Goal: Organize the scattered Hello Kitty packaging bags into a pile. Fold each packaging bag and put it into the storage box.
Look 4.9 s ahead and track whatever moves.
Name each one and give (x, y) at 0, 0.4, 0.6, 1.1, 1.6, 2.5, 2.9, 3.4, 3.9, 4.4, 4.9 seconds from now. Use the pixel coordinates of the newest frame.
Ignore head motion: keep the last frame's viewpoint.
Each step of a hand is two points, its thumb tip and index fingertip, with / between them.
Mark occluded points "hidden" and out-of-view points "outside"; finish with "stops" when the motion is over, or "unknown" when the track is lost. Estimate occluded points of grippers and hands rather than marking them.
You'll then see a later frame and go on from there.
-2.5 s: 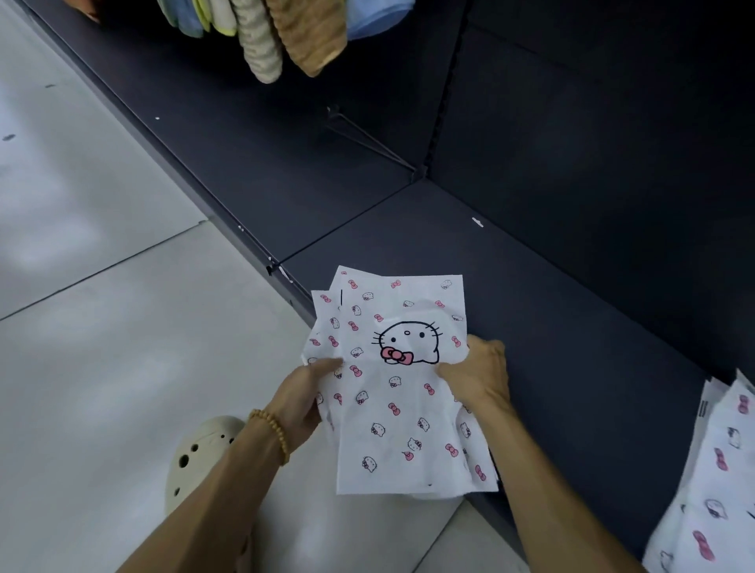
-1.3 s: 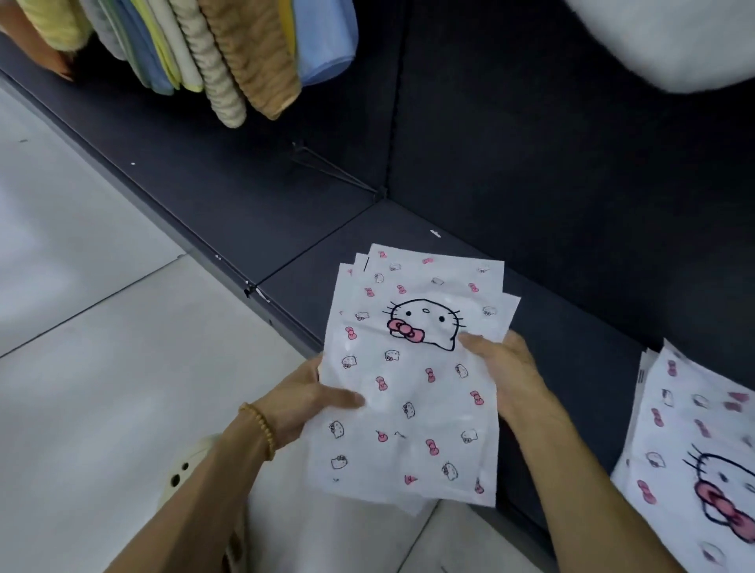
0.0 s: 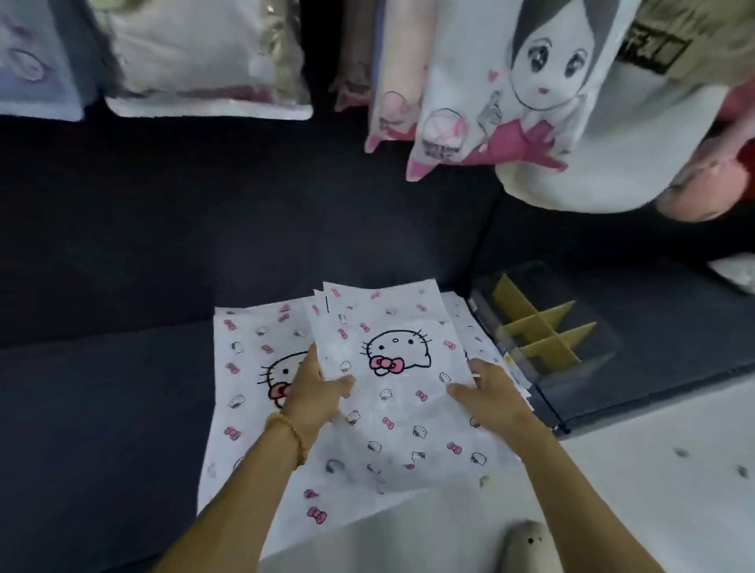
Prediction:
stack of small Hello Kitty bags: (399, 384) (453, 357) (453, 364) (459, 361) stops
clear storage box with yellow dividers: (543, 327) (543, 327) (543, 327) (543, 327) (547, 325) (383, 329) (127, 384) outside outside outside outside
left hand: (351, 373)/(344, 341) (416, 351)/(403, 339) (418, 366)/(412, 349) (424, 361)/(426, 350) (500, 395)/(495, 381) (366, 372)/(328, 354) (103, 452)/(39, 465) outside outside outside (238, 500)/(233, 458)
right hand: (449, 384)/(447, 379) (495, 352)/(497, 339) (496, 352)/(494, 340) (522, 335)/(521, 336) (561, 361)/(574, 369) (461, 365)/(455, 367) (230, 384)/(226, 378) outside outside outside (278, 435)/(309, 404)

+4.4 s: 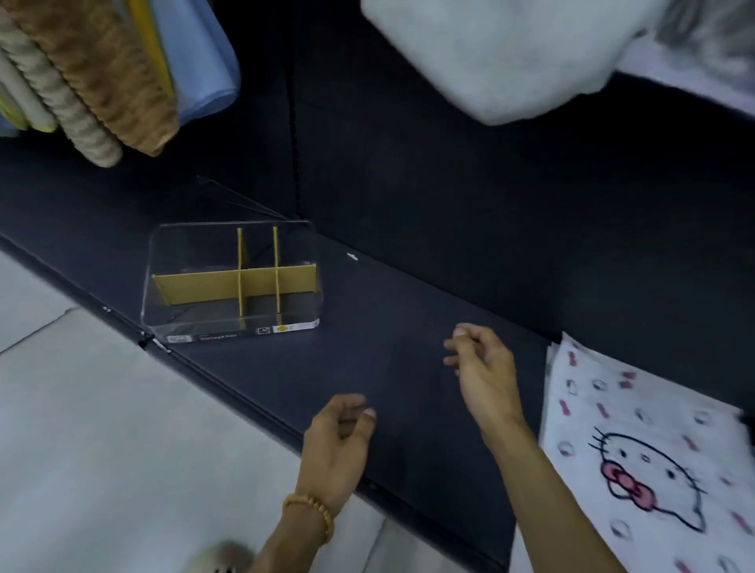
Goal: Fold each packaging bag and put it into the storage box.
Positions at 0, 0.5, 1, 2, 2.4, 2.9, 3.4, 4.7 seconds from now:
large Hello Kitty bag: (649, 484) (649, 484) (653, 530) (485, 429) (391, 398) (444, 395) (439, 387) (402, 396)
left hand: (371, 408)/(371, 402) outside/(578, 529) outside/(604, 528) (441, 420)/(441, 408) (313, 452)/(305, 412) (346, 414)/(373, 405) (363, 387)/(363, 383) (371, 421)/(371, 394)
right hand: (460, 329)/(452, 325) (642, 552)/(669, 532) (657, 567)/(640, 560) (507, 566)/(528, 449) (451, 518)/(441, 482) (521, 415)/(522, 410) (534, 373)/(533, 373) (481, 394)/(492, 408)

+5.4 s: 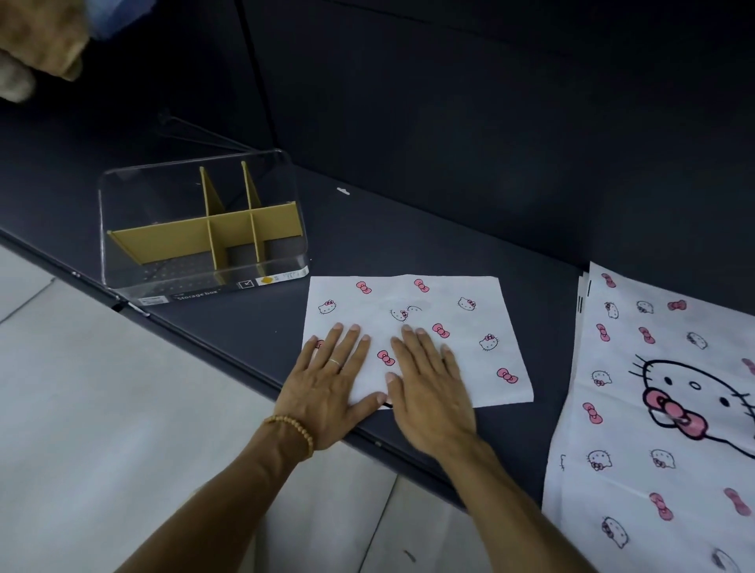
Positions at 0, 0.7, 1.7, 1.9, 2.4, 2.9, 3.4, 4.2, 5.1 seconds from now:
large Hello Kitty bag: (413, 340) (408, 343) (404, 363) (407, 357) (411, 360) (407, 359) (406, 362) (376, 367) (394, 364)
left hand: (383, 392)/(365, 330) (384, 406)/(384, 374) (296, 358)/(287, 375) (301, 333)/(291, 341) (332, 354)/(342, 319) (344, 370)/(334, 325) (346, 371)/(347, 332) (365, 440)/(354, 368) (375, 399)/(371, 367)
right hand: (390, 372)/(394, 334) (430, 427)/(428, 410) (502, 347)/(512, 365) (507, 336)/(516, 349) (498, 334)/(512, 334) (370, 373)/(374, 330) (472, 364)/(484, 327) (412, 395)/(412, 421) (428, 379)/(435, 370)

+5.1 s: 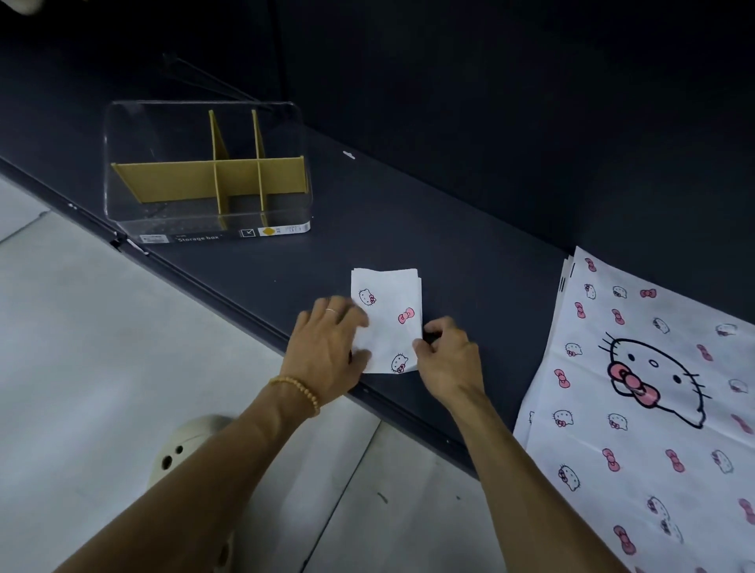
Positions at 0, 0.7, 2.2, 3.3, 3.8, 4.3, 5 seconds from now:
large Hello Kitty bag: (387, 320) (411, 326) (401, 288) (384, 338) (384, 327) (381, 328) (374, 330)
left hand: (366, 350)/(365, 321) (406, 337)/(432, 300) (364, 282)/(375, 296) (371, 377)/(380, 348) (360, 311)/(347, 321) (361, 335)/(373, 311) (358, 335)/(362, 297)
right hand: (417, 337)/(424, 330) (460, 364)/(452, 339) (427, 291)/(430, 298) (396, 346)/(406, 329) (407, 316)/(409, 323) (404, 301)/(415, 317) (389, 334)/(394, 294)

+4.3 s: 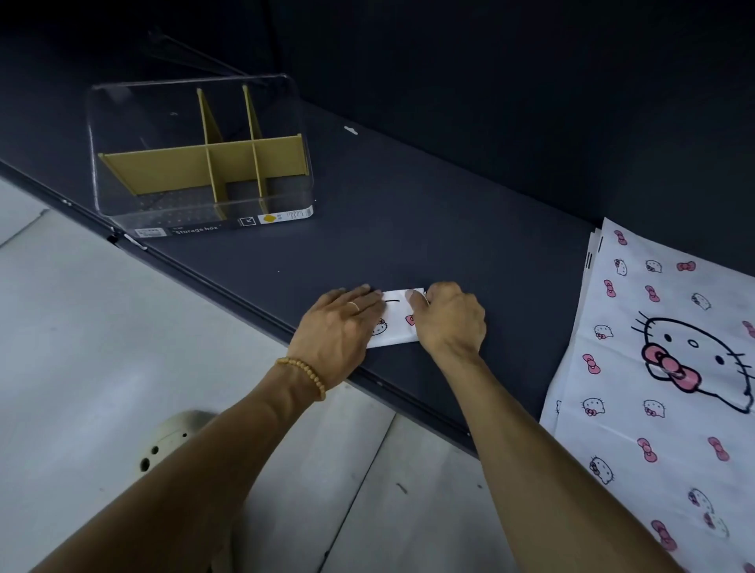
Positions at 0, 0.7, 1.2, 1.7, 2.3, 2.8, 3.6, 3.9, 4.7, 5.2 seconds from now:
clear storage box with yellow dividers: (203, 158) (203, 158) (203, 158) (203, 158) (203, 158) (214, 161) (298, 190) (308, 189) stops
large Hello Kitty bag: (393, 317) (385, 319) (397, 316) (383, 314) (254, 250) (236, 152) (259, 138) (266, 147) (242, 153) (242, 153)
left hand: (372, 325)/(383, 299) (369, 326)/(371, 284) (375, 326)/(373, 286) (375, 308)/(365, 301) (225, 245)/(226, 247) (177, 210)/(187, 210) (194, 219)/(180, 197) (198, 214)/(182, 193) (280, 282)/(282, 282) (573, 437)/(589, 444)
right hand: (415, 287)/(429, 303) (401, 323)/(405, 279) (419, 314)/(433, 326) (400, 312)/(412, 316) (267, 234)/(263, 253) (247, 143)/(241, 152) (266, 129)/(273, 145) (269, 138)/(282, 137) (369, 147)/(364, 152) outside

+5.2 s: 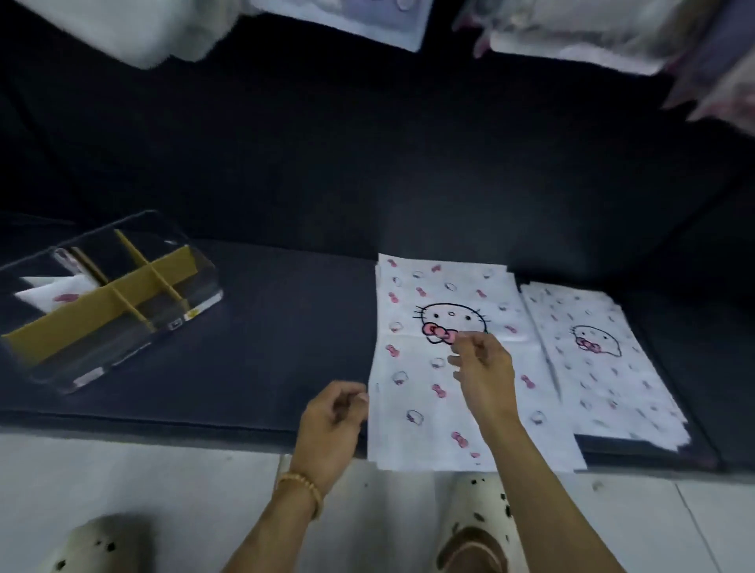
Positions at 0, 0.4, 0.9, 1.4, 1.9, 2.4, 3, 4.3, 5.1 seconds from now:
large Hello Kitty bag: (454, 358) (454, 358) (458, 360) (325, 320) (315, 347) (332, 357) (324, 360) (320, 350) (298, 373)
left hand: (363, 395)/(370, 395) (428, 417)/(420, 379) (419, 390)/(422, 390) (279, 343)/(275, 352) (191, 347)/(237, 378) (243, 366)/(231, 348) (299, 388)/(287, 355) (310, 395)/(310, 363) (209, 374)/(201, 364)
right hand: (461, 334)/(456, 335) (518, 405)/(534, 398) (517, 406)/(511, 405) (386, 391)/(404, 328) (377, 321)/(378, 329) (396, 355)/(409, 356) (395, 351)/(401, 357) (372, 381)/(368, 386) (371, 345)/(378, 360)

